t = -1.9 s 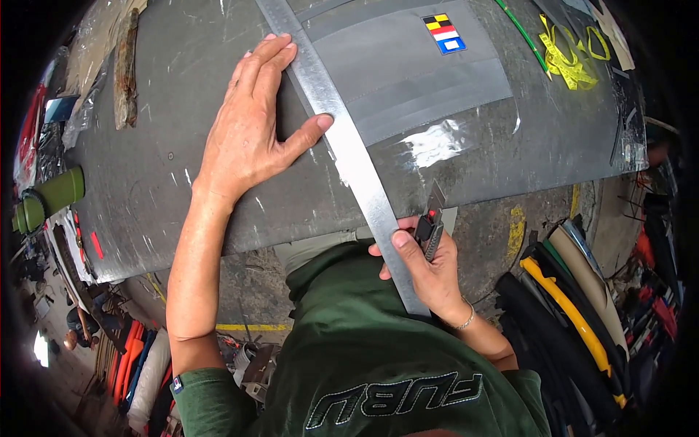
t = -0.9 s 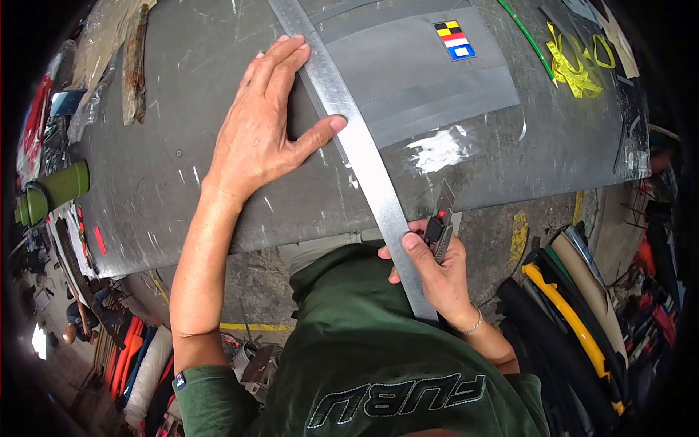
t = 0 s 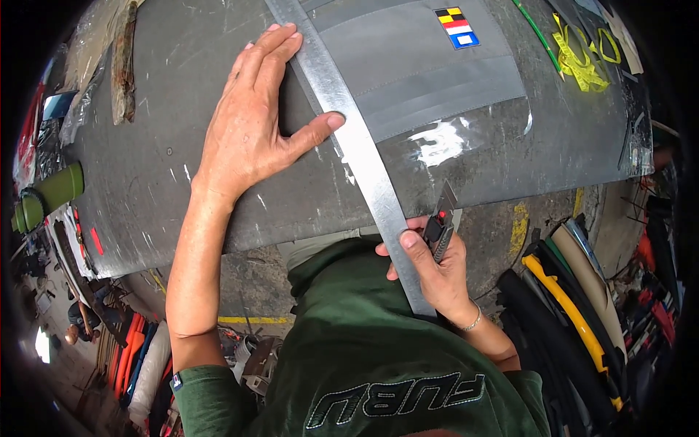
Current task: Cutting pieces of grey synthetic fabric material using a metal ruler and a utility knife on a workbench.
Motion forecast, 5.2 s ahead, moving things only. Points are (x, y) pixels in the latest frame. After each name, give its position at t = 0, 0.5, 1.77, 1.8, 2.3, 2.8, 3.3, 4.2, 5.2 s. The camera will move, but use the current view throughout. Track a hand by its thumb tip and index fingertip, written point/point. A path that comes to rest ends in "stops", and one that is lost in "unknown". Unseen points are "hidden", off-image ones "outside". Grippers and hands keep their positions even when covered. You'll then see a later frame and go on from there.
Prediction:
long metal ruler: (353, 130) (354, 131) (355, 133) (355, 133) (358, 136) (358, 135) (358, 134) (365, 144) (369, 136)
black utility knife: (441, 228) (443, 227) (439, 223) (439, 224) (440, 222) (442, 221) (442, 222) (437, 213) (401, 172)
left hand: (334, 117)/(307, 36) (336, 119)/(308, 38) (342, 120)/(309, 44) (341, 120)/(310, 45) (347, 125)/(309, 46) (345, 125)/(311, 45) (340, 123)/(310, 45) (340, 148)/(357, 134) (353, 175)/(370, 140)
right hand: (409, 230)/(400, 226) (412, 231)/(403, 227) (412, 228)/(407, 227) (412, 228)/(407, 227) (413, 227)/(405, 227) (413, 225)/(406, 224) (411, 227)/(404, 225) (442, 239)/(451, 186) (424, 208)/(407, 144)

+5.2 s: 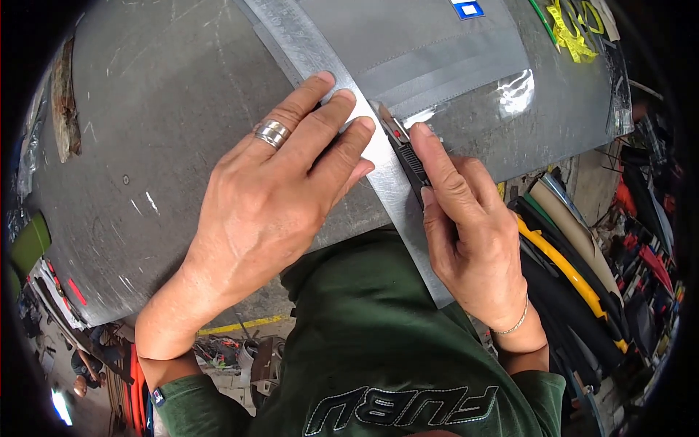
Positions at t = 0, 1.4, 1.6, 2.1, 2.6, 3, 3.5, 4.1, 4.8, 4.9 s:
long metal ruler: (366, 122) (369, 127) (371, 125) (375, 144) stops
black utility knife: (411, 162) (417, 161) (418, 162) (570, 179) (558, 95) (356, 63) (354, 64) (364, 76) (364, 93) (363, 91)
right hand: (437, 198)/(418, 130) (460, 209)/(419, 132) (463, 212)/(422, 135) (644, 249)/(557, 115) unknown

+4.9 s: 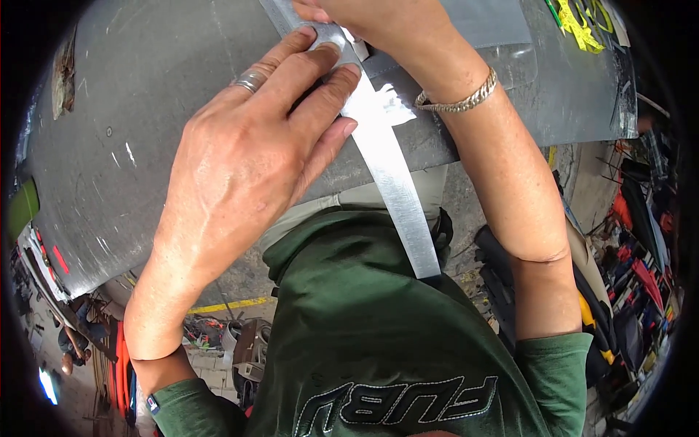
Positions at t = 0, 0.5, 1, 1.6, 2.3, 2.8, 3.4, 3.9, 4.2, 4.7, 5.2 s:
long metal ruler: (362, 101) (362, 102) (359, 116) (338, 95) (335, 72) (494, 63) (500, 51) (538, 42) (512, 42) (445, 39) (341, 67)
black utility knife: (353, 39) (347, 26) (531, 89) (528, 170) (433, 236) (543, 202) (524, 184) (546, 189) (529, 190) (499, 182) (453, 196)
grey fabric panel with flag patch: (464, 17) (464, 17) (464, 17) (464, 17) (464, 17) (352, 54) (318, 35) outside outside (377, 7) (391, 2)
left hand: (340, 125)/(356, 76) (342, 121)/(354, 72) (346, 138)/(358, 95) (326, 147)/(347, 105) outside (306, 125)/(275, 90) (193, 61)/(185, 2) (298, 115)/(291, 43) (227, 47)/(226, 3) (319, 95)/(285, 15) (195, 49)/(180, 17)

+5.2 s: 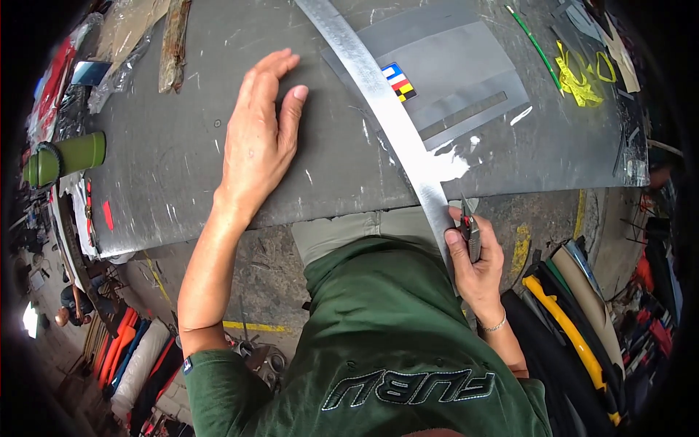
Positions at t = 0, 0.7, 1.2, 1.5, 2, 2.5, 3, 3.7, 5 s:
long metal ruler: (398, 125) (410, 115) (388, 131) (391, 140) (393, 142) (395, 145) (393, 144) (389, 149) (389, 132)
black utility knife: (470, 229) (479, 231) (431, 230) (439, 228) (457, 222) (458, 222) (458, 227) stops
left hand: (308, 89)/(300, 62) (367, 124)/(339, 64) (382, 141)/(347, 64) (380, 141)/(352, 61) (386, 150)/(343, 61) stops
right hand: (450, 235)/(455, 214) (444, 244)/(464, 208) (427, 242)/(443, 203) (431, 236)/(442, 215) (441, 218)/(442, 213) (438, 222)/(440, 215) (440, 226)/(444, 220) (440, 239)/(446, 222) (441, 229)/(447, 224)

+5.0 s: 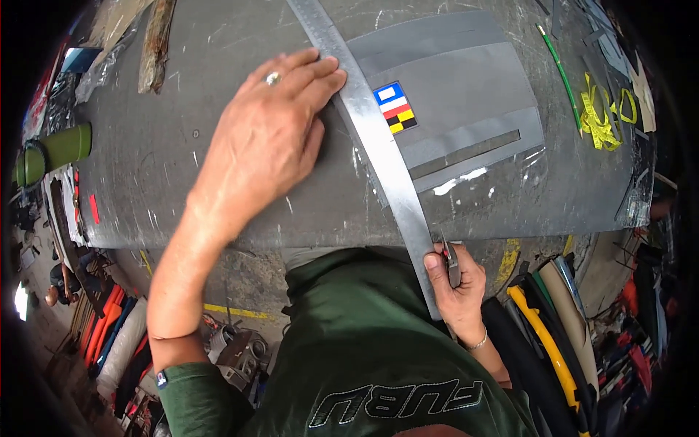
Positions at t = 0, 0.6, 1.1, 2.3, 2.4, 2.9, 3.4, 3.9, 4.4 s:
left hand: (301, 111)/(344, 71) (323, 111)/(343, 61) (356, 147)/(347, 74) (358, 149)/(347, 75) (357, 149)/(348, 76) (324, 101)/(332, 53) (353, 143)/(354, 81) (354, 142)/(353, 82) (363, 131)/(350, 81)

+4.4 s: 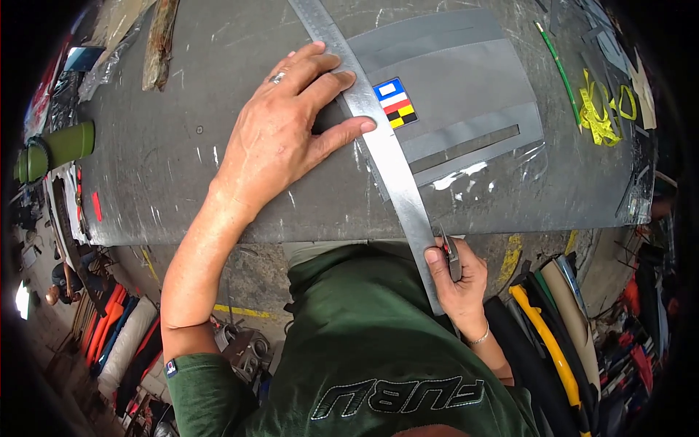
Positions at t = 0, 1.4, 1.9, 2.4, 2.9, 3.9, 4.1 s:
long metal ruler: (386, 150) (375, 119) (374, 115) (375, 109) stops
black utility knife: (450, 256) (421, 99) (502, 134) (406, 100) (395, 99) stops
left hand: (363, 127)/(351, 79) (371, 139)/(363, 80) (371, 153)/(364, 91) (370, 150)/(363, 88) (369, 150)/(364, 87) (363, 146)/(362, 83) (365, 144)/(363, 82)
right hand: (427, 254)/(439, 236) (434, 138)/(437, 78) (495, 164)/(514, 125) (428, 136)/(411, 76) (423, 146)/(402, 77) (434, 141)/(402, 73) (434, 141)/(401, 75)

